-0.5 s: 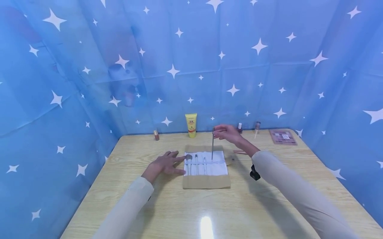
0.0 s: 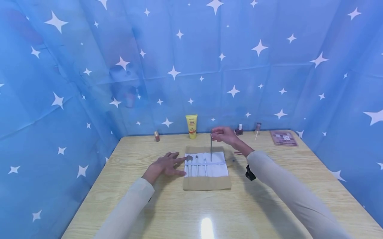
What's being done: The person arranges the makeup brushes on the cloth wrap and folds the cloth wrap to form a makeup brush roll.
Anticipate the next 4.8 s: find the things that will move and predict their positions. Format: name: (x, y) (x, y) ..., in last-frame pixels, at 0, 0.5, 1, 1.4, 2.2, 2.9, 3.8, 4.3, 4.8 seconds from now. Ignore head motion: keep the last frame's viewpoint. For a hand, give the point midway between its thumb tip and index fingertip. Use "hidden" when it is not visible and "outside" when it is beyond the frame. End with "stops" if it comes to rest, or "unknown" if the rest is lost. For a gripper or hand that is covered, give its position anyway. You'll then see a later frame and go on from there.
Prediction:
thin black makeup brush: (211, 147) (212, 149) (211, 156) (212, 162) (212, 167) stops
right hand: (217, 133) (217, 137) (217, 143) (217, 148) (217, 159) (220, 159) (236, 152) (247, 150) (255, 152)

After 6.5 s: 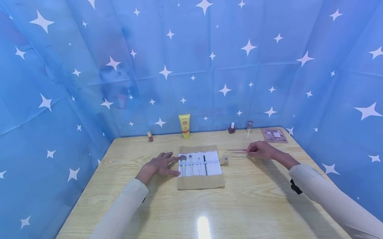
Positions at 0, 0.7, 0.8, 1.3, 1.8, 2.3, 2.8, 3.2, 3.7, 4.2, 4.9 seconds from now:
thin pink makeup brush: (239, 152) (233, 145) (231, 145) (223, 145) (216, 143) (214, 148) (211, 149) (210, 151) (210, 157) (211, 162) (212, 166)
right hand: (253, 154) (245, 145) (243, 144) (233, 139) (225, 138) (220, 138) (215, 140) (214, 143) (213, 147) (215, 153) (216, 158)

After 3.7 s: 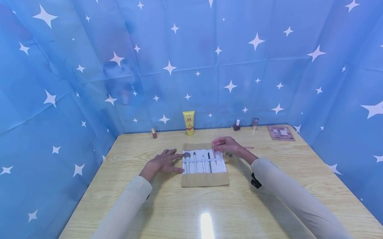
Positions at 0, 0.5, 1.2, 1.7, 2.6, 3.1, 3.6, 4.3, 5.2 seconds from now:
thin pink makeup brush: (215, 155) (216, 160) (216, 164) stops
right hand: (218, 145) (220, 151) (221, 156) (223, 155) (231, 148) (240, 141) (249, 139) (256, 148) (258, 146)

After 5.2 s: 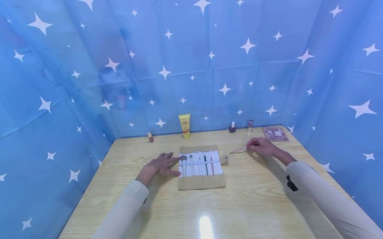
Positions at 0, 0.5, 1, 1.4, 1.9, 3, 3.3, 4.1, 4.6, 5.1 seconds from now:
thin pink makeup brush: (239, 149) (239, 148) (234, 146) (229, 142) (225, 144) (216, 150) (216, 150) (215, 159) (216, 164) (216, 165)
right hand: (253, 147) (251, 141) (246, 139) (241, 139) (234, 136) (222, 140) (221, 140) (219, 150) (221, 156) (220, 157)

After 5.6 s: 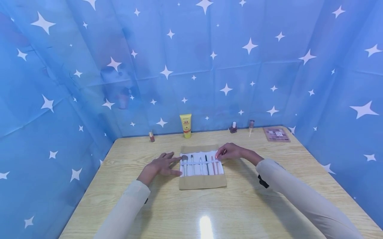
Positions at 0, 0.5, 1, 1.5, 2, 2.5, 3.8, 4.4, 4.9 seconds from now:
right hand: (223, 158) (224, 157) (221, 158) (218, 177) (228, 170) (228, 161) (227, 169) (225, 170) (223, 171)

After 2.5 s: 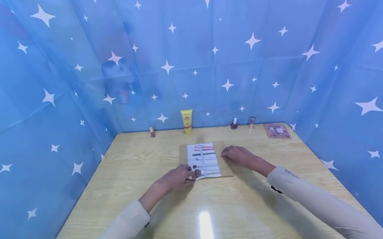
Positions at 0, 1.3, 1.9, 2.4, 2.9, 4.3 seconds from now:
left hand: (198, 183) (191, 167) (192, 170) (193, 167) (190, 162) (206, 154)
right hand: (229, 157) (227, 165) (225, 166) (223, 167) (221, 159) (210, 161)

